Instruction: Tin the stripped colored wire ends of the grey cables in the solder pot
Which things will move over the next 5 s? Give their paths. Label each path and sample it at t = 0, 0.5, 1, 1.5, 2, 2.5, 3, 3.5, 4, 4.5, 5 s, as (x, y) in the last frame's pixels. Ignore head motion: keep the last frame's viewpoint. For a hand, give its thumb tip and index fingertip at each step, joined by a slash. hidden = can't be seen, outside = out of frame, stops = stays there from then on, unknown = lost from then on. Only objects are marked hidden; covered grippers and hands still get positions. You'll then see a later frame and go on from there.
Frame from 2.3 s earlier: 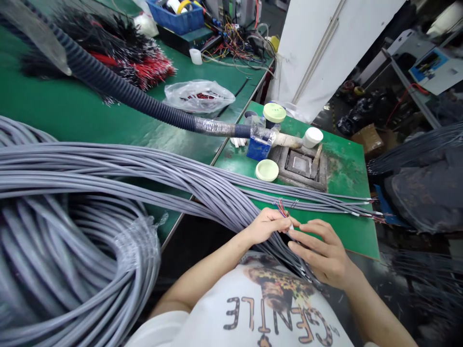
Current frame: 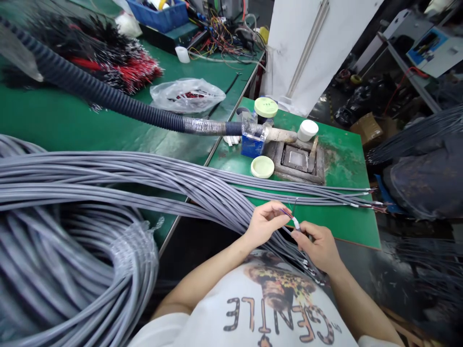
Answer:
grey cable with colored wire ends: (297, 227) (296, 229) (296, 210) (315, 209) (311, 199) (324, 192) (327, 196) (331, 198) (324, 212) (354, 275) (334, 221)
left hand: (289, 216)/(287, 213) (286, 212)/(285, 210) (284, 205)/(282, 206) (283, 205)/(283, 199) (283, 207)/(286, 203) (284, 207)/(286, 204) (284, 208)/(286, 205) (283, 207)/(286, 204) (326, 203)/(323, 205) (342, 237)/(338, 231) (321, 223)/(318, 218)
right hand: (293, 231)/(300, 244) (290, 235)/(285, 223) (290, 209)/(292, 208) (276, 168)/(280, 171) (271, 164)/(272, 165) (298, 154)/(299, 156) (306, 159)/(307, 161) (306, 162)/(307, 161) (320, 214)/(325, 187) (351, 264)/(342, 268) (324, 245)/(312, 241)

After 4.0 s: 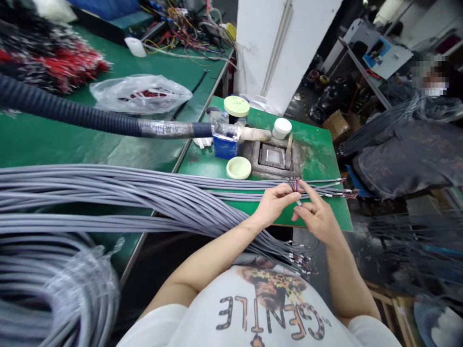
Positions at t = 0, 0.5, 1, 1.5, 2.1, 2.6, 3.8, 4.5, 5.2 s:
grey cable with colored wire ends: (300, 205) (333, 259) (313, 212) hidden hidden hidden hidden hidden hidden
grey cable with colored wire ends: hidden hidden hidden (309, 228) (287, 219) (280, 215) (285, 218) (285, 211) (282, 191)
left hand: (301, 197)/(299, 199) (318, 227)/(316, 222) (301, 216)/(298, 212) (292, 228)/(288, 231) (282, 203)/(279, 202) (275, 208)/(276, 203) (273, 214)/(273, 213) (253, 192)/(251, 187) (246, 193)/(250, 193)
right hand: (297, 208)/(300, 182) (330, 249)/(322, 255) (305, 237)/(295, 235) (305, 222)/(300, 225) (282, 222)/(282, 233) (275, 217)/(281, 230) (279, 211)/(266, 204) (262, 178)/(268, 189) (244, 162)/(249, 166)

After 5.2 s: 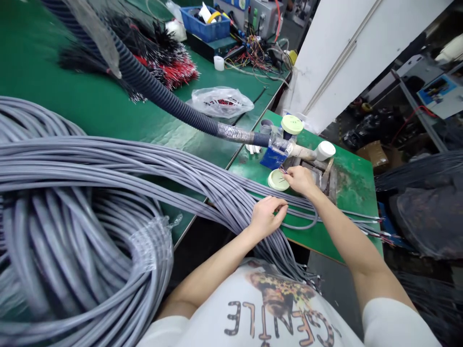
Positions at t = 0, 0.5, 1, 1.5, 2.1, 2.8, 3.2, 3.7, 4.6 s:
grey cable with colored wire ends: (315, 214) (329, 205) (328, 202) (331, 202) (317, 211) (329, 200) (327, 200) (335, 227) (322, 234)
left hand: (286, 207)/(288, 208) (286, 207)/(288, 209) (285, 207)/(287, 209) (286, 207)/(288, 210) (286, 207)/(288, 209) (286, 207)/(287, 209) (286, 207)/(288, 209) (301, 205)/(298, 197) (318, 220)/(320, 215)
right hand: (284, 176)/(287, 180) (312, 174)/(317, 182) (316, 175)/(319, 180) (317, 174)/(321, 181) (284, 176)/(288, 180) (316, 173)/(319, 179) (316, 175)/(318, 179) (315, 190)/(320, 205) (323, 220)/(317, 210)

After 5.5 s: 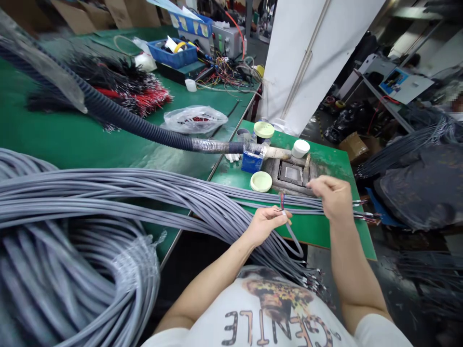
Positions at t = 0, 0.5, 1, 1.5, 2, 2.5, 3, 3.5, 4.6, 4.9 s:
grey cable with colored wire ends: (291, 231) (288, 227) (290, 212) (294, 170) (290, 168) (309, 166) (308, 167) (306, 167) (285, 229) (285, 229)
left hand: (289, 217)/(290, 221) (284, 213)/(286, 214) (271, 199)/(275, 196) (260, 205)/(263, 200) (259, 204)/(262, 199) (258, 204)/(261, 199) (259, 204)/(261, 200) (259, 204)/(262, 199) (278, 214)/(278, 214) (278, 214)/(278, 215)
right hand: (307, 182)/(305, 189) (286, 196)/(285, 204) (282, 209)/(275, 199) (276, 162)/(273, 165) (270, 162)/(269, 165) (302, 157)/(299, 159) (306, 159)/(304, 159) (305, 160)/(303, 162) (298, 247)/(287, 242) (297, 247)/(286, 245)

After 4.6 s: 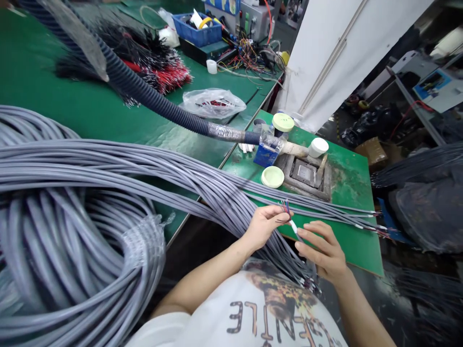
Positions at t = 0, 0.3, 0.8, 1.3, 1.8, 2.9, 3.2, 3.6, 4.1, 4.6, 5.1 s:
grey cable with colored wire ends: (297, 233) (298, 234) (305, 237) (369, 268) stops
grey cable with colored wire ends: hidden hidden hidden hidden hidden (328, 254) (325, 253) (325, 253) (337, 242) (313, 208) (311, 227)
left hand: (290, 215)/(290, 215) (290, 215)/(289, 216) (298, 220)/(298, 221) (317, 228)/(318, 222) (318, 229)/(318, 221) (328, 253)/(324, 251) (314, 235)/(310, 232) (316, 232)/(309, 232) (325, 236)/(319, 234) (299, 211)/(296, 212) (295, 224)/(296, 224)
right hand: (306, 252)/(297, 247) (304, 253)/(295, 249) (305, 255)/(297, 251) (344, 291)/(343, 275) (320, 252)/(315, 239) (324, 259)/(320, 266) (324, 258)/(317, 263) (323, 257)/(316, 258) (325, 237)/(320, 228) (302, 200)/(300, 206) (279, 172)/(279, 176)

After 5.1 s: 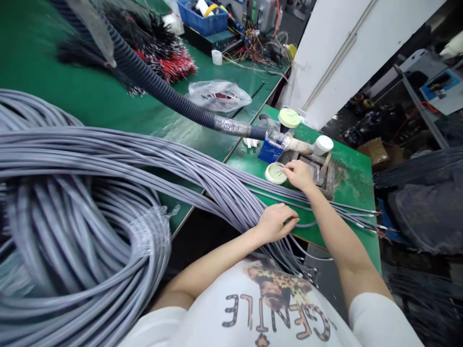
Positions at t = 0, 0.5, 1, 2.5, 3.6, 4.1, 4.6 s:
grey cable with colored wire ends: (313, 224) (325, 218) (328, 215) (330, 216) (334, 229) (334, 244) (316, 207)
left hand: (298, 220)/(299, 220) (298, 220)/(298, 221) (297, 221)/(296, 221) (298, 221)/(297, 221) (300, 199)/(297, 190) (304, 194)/(303, 191) (297, 189)/(305, 192)
right hand: (283, 168)/(283, 172) (304, 164)/(304, 168) (316, 169)/(316, 171) (313, 164)/(312, 168) (312, 183)/(311, 190) (308, 192)/(307, 200) (306, 205)/(308, 181)

